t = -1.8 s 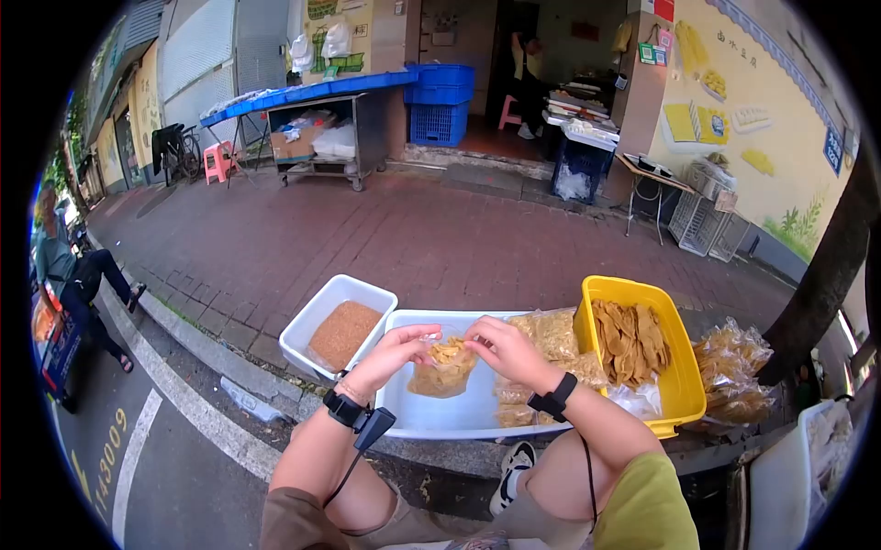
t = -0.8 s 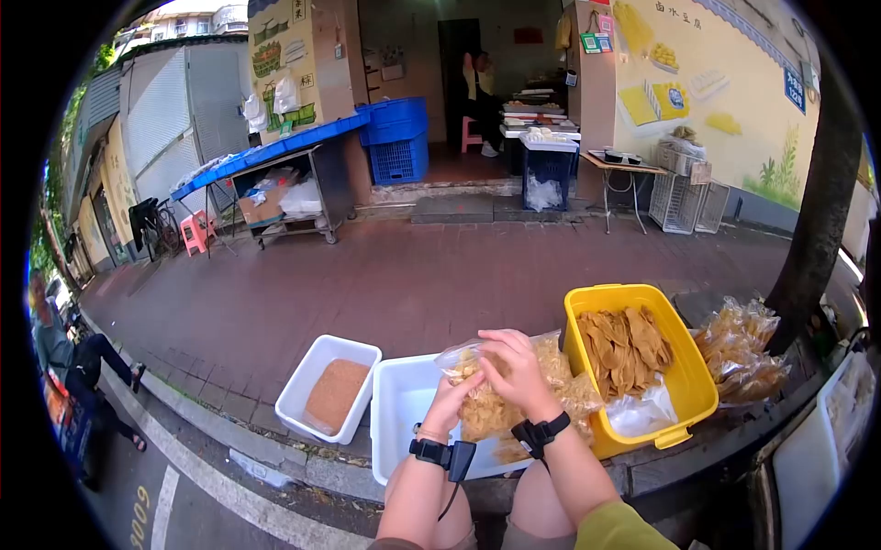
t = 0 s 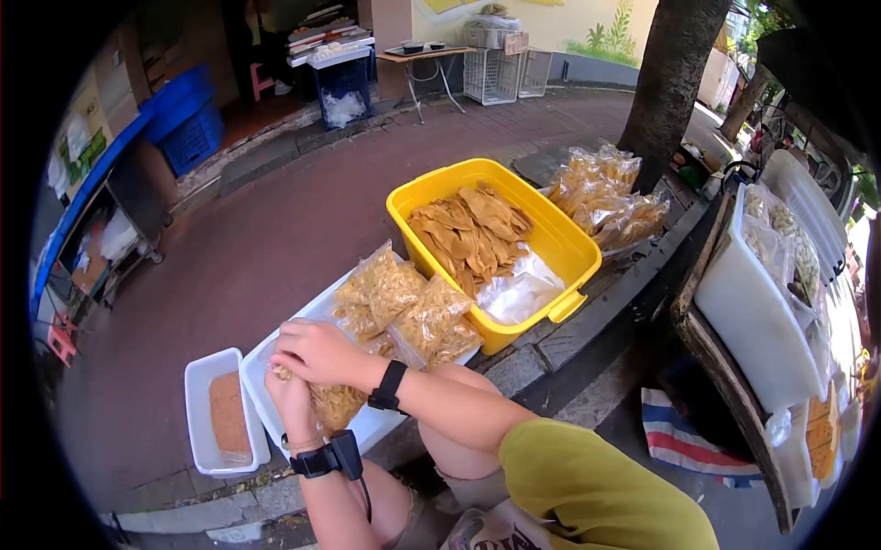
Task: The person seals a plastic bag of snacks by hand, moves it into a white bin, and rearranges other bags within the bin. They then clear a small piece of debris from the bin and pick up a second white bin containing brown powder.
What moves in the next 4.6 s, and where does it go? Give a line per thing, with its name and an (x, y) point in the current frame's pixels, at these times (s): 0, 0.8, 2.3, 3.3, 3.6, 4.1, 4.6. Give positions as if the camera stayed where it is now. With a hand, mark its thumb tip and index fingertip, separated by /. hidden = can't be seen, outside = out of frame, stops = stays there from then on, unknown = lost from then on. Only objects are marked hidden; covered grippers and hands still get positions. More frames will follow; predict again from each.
small zip bag of yellow snacks: (328, 396) (307, 374) (302, 378) (296, 378) (279, 369) stops
left hand: (298, 348)/(297, 341) (261, 351)/(269, 342) (259, 348)/(273, 354) (258, 351)/(262, 348) (229, 372)/(234, 366) (255, 348)/(239, 350) (257, 350)/(240, 354)
right hand: (280, 358)/(289, 351) (296, 308)/(298, 311) (291, 347)/(293, 339) (288, 344)/(290, 339) (273, 356)/(281, 312) (268, 368)/(278, 334) (269, 367)/(273, 339)

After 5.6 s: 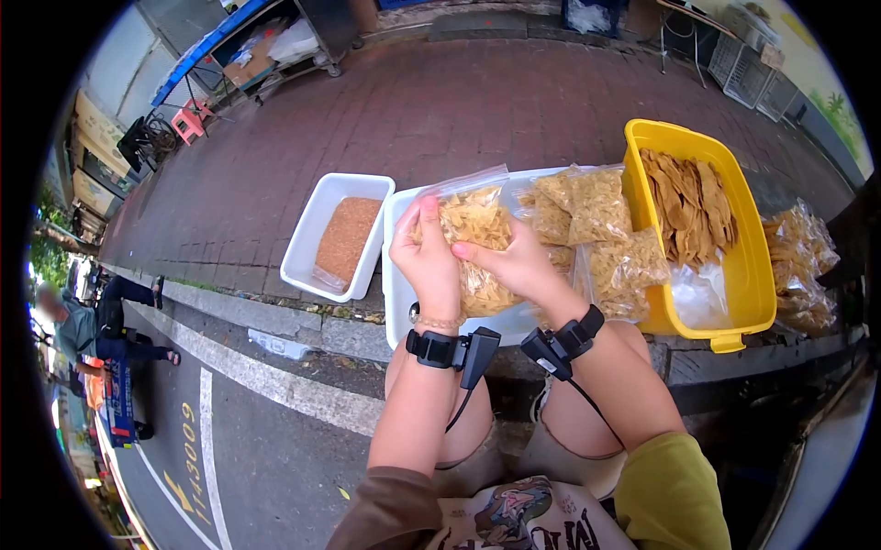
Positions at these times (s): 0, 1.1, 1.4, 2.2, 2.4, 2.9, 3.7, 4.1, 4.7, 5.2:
small zip bag of yellow snacks: (475, 245) (467, 240) (470, 245) (479, 269) (469, 259) (460, 249) (370, 215) (364, 223) (446, 283) (446, 283)
zip bag of yellow snacks: (597, 205) (597, 205) (597, 205) (597, 205) (597, 205) (597, 205) (597, 205) (597, 205) (593, 206) (539, 186)
left hand: (429, 196)/(438, 190) (420, 192)/(441, 190) (418, 195)/(445, 192) (467, 204)/(472, 217) (465, 206)/(472, 217) (426, 189)/(440, 187) (317, 221)/(332, 205) (316, 222)/(320, 214) (336, 212)/(299, 223) (455, 224)/(426, 225)
right hand: (454, 244)/(461, 215) (456, 226)/(462, 213) (455, 227)/(457, 215) (486, 212)/(487, 207) (480, 216)/(488, 214) (487, 202)/(510, 204) (587, 163)/(589, 169) (611, 154)/(621, 150) (596, 210)/(634, 209) (575, 178)/(572, 185)

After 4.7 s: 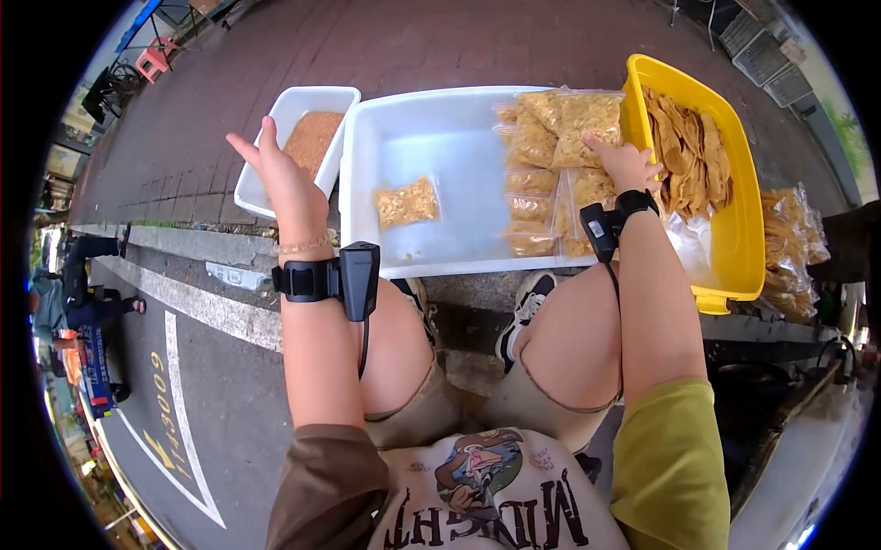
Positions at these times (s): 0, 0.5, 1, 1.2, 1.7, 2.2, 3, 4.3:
small zip bag of yellow snacks: (407, 203) (407, 203) (407, 203) (407, 203) (407, 203) (398, 198) (464, 229) (485, 236)
zip bag of yellow snacks: (588, 128) (529, 93) (475, 123) (503, 166) (476, 164) (467, 244) (483, 253) (483, 253)
left hand: (272, 112)/(236, 133) (420, 126)/(386, 130) (438, 135)/(435, 114) (345, 99)/(363, 89) (416, 173)/(413, 160) (427, 206)/(429, 205) (452, 252)/(457, 231) (440, 194)/(445, 208)
right hand: (589, 133)/(631, 142) (573, 90)/(567, 101) (551, 101)/(542, 128) (515, 116)/(521, 114) (497, 169)/(488, 146) (484, 251)/(477, 249) (616, 104)/(622, 73) (490, 205)/(500, 202)

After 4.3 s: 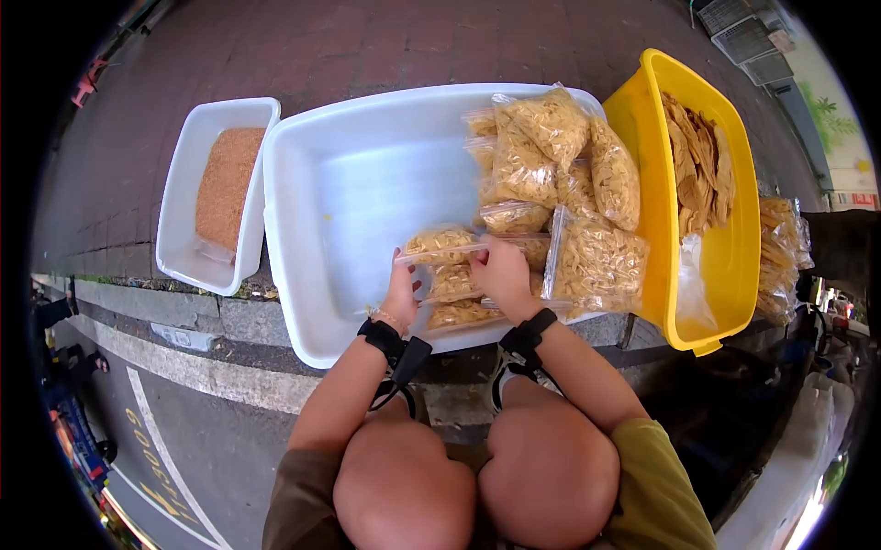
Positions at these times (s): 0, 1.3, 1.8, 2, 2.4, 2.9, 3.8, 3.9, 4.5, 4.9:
zip bag of yellow snacks: (440, 247) (414, 230) (423, 215) (427, 210) (435, 197) stops
zip bag of yellow snacks: (551, 124) (451, 134) (378, 236) (368, 234) (346, 230) stops
zip bag of yellow snacks: (522, 168) (522, 168) (429, 185) (398, 221) (450, 199) stops
zip bag of yellow snacks: (614, 172) (614, 172) (614, 172) (624, 184) (519, 159) (465, 171) (516, 120) (500, 121) (523, 137) (519, 124)
zip bag of yellow snacks: hidden hidden (587, 170) (587, 170) (587, 170) (592, 175) (553, 193) (587, 150) (589, 130) (589, 130)
zip bag of yellow snacks: (599, 261) (599, 261) (599, 261) (599, 261) (599, 261) (599, 261) (599, 261) (599, 261) (599, 261) (567, 241)
left hand: (400, 242)/(405, 248) (388, 216)/(382, 207) (331, 204)/(325, 200) (370, 208)/(348, 203) (398, 188)/(368, 165) (455, 161)/(435, 142) (497, 136)/(469, 119) (481, 132)/(456, 122) (499, 147)/(478, 138) (492, 127)/(469, 118)
right hand: (467, 256)/(479, 251) (488, 184)/(486, 127) (443, 195)/(465, 127) (538, 154)/(581, 102) (571, 189)/(591, 108) (575, 201)/(614, 168) (582, 209)/(573, 165) (599, 185)/(616, 141) (595, 204)/(608, 160) (568, 273)/(564, 213)

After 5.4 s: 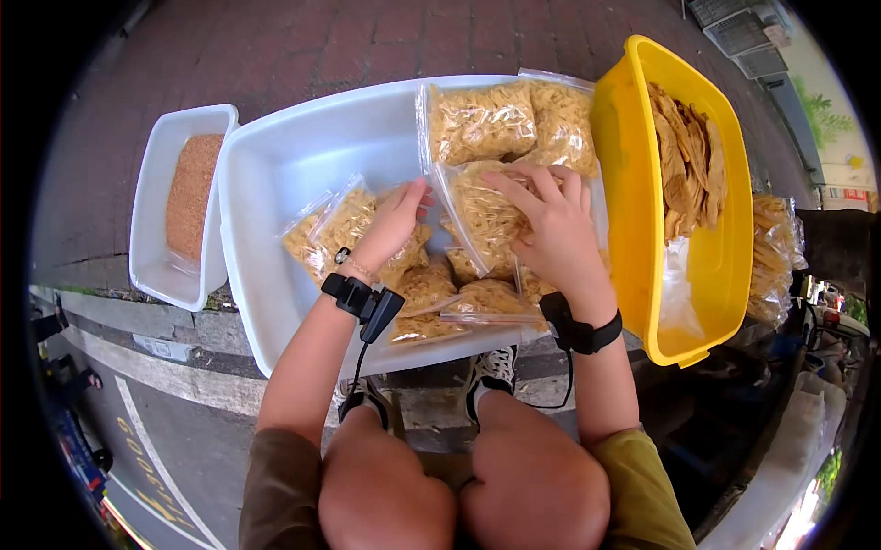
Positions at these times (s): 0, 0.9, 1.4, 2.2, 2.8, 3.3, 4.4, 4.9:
zip bag of yellow snacks: (352, 224) (352, 224) (352, 224) (380, 241) (383, 237) (385, 234) (369, 236) (369, 236)
zip bag of yellow snacks: (489, 213) (481, 184) stops
zip bag of yellow snacks: (540, 282) (555, 277) (581, 221) (572, 210) stops
zip bag of yellow snacks: (489, 301) (489, 301) (489, 301) (479, 302) (598, 289) (551, 294) stops
zip bag of yellow snacks: (468, 267) (468, 267) (468, 267) (468, 267) (468, 267) (468, 267) (468, 267) (463, 286)
left hand: (420, 177)/(428, 187) (456, 196)/(420, 169) (451, 203)/(412, 169) (396, 223)/(369, 183) (396, 274)/(379, 208) (400, 272)/(374, 205) (427, 322)/(434, 276) (409, 303)/(423, 278)
right hand: (524, 224)/(497, 175) (556, 316)/(553, 254) (587, 244)/(588, 193) (494, 317)/(487, 284) (617, 293)/(627, 282) (552, 300)/(583, 272) (525, 295)/(543, 259) (490, 272)/(481, 260)

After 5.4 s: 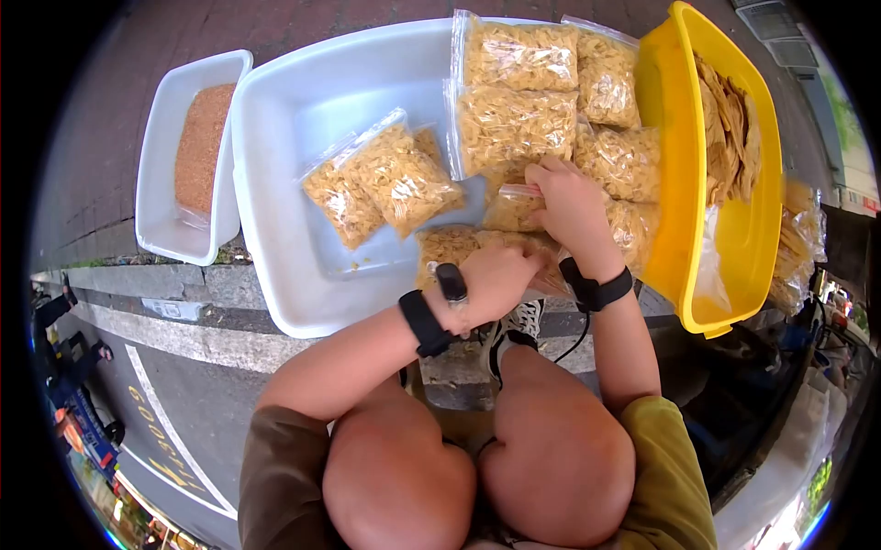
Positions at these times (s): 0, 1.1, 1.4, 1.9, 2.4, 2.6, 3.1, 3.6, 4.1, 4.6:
small zip bag of yellow snacks: (534, 261) (501, 252) (501, 252) (501, 252) (501, 252) (501, 252) (501, 252) (501, 252) (501, 252) hidden
zip bag of yellow snacks: (445, 252) (445, 252) (445, 252) (445, 252) (445, 252) (445, 252) (457, 255) (463, 259) (441, 245) (531, 226)
zip bag of yellow snacks: (401, 177) (408, 169) (410, 169) (437, 194) (412, 186) (421, 196) (539, 219) (558, 212) (572, 212) (630, 207)
left hand: (530, 275)/(545, 253) (389, 182)/(393, 199) (405, 190)/(383, 187) (441, 175)/(407, 168) (421, 208)/(396, 185) (405, 196)/(403, 190) (431, 304)/(435, 250) (422, 273)/(461, 240) (410, 216)/(431, 208) (535, 238)/(496, 210)
right hand: (546, 199)/(537, 187) (514, 243)/(505, 225) (520, 245)/(513, 221) (482, 233)/(494, 200) (424, 259)/(425, 212) (445, 287)/(432, 216) (541, 279)/(564, 201) (565, 270)/(587, 208) (579, 265)/(620, 216) (630, 260)/(674, 236)

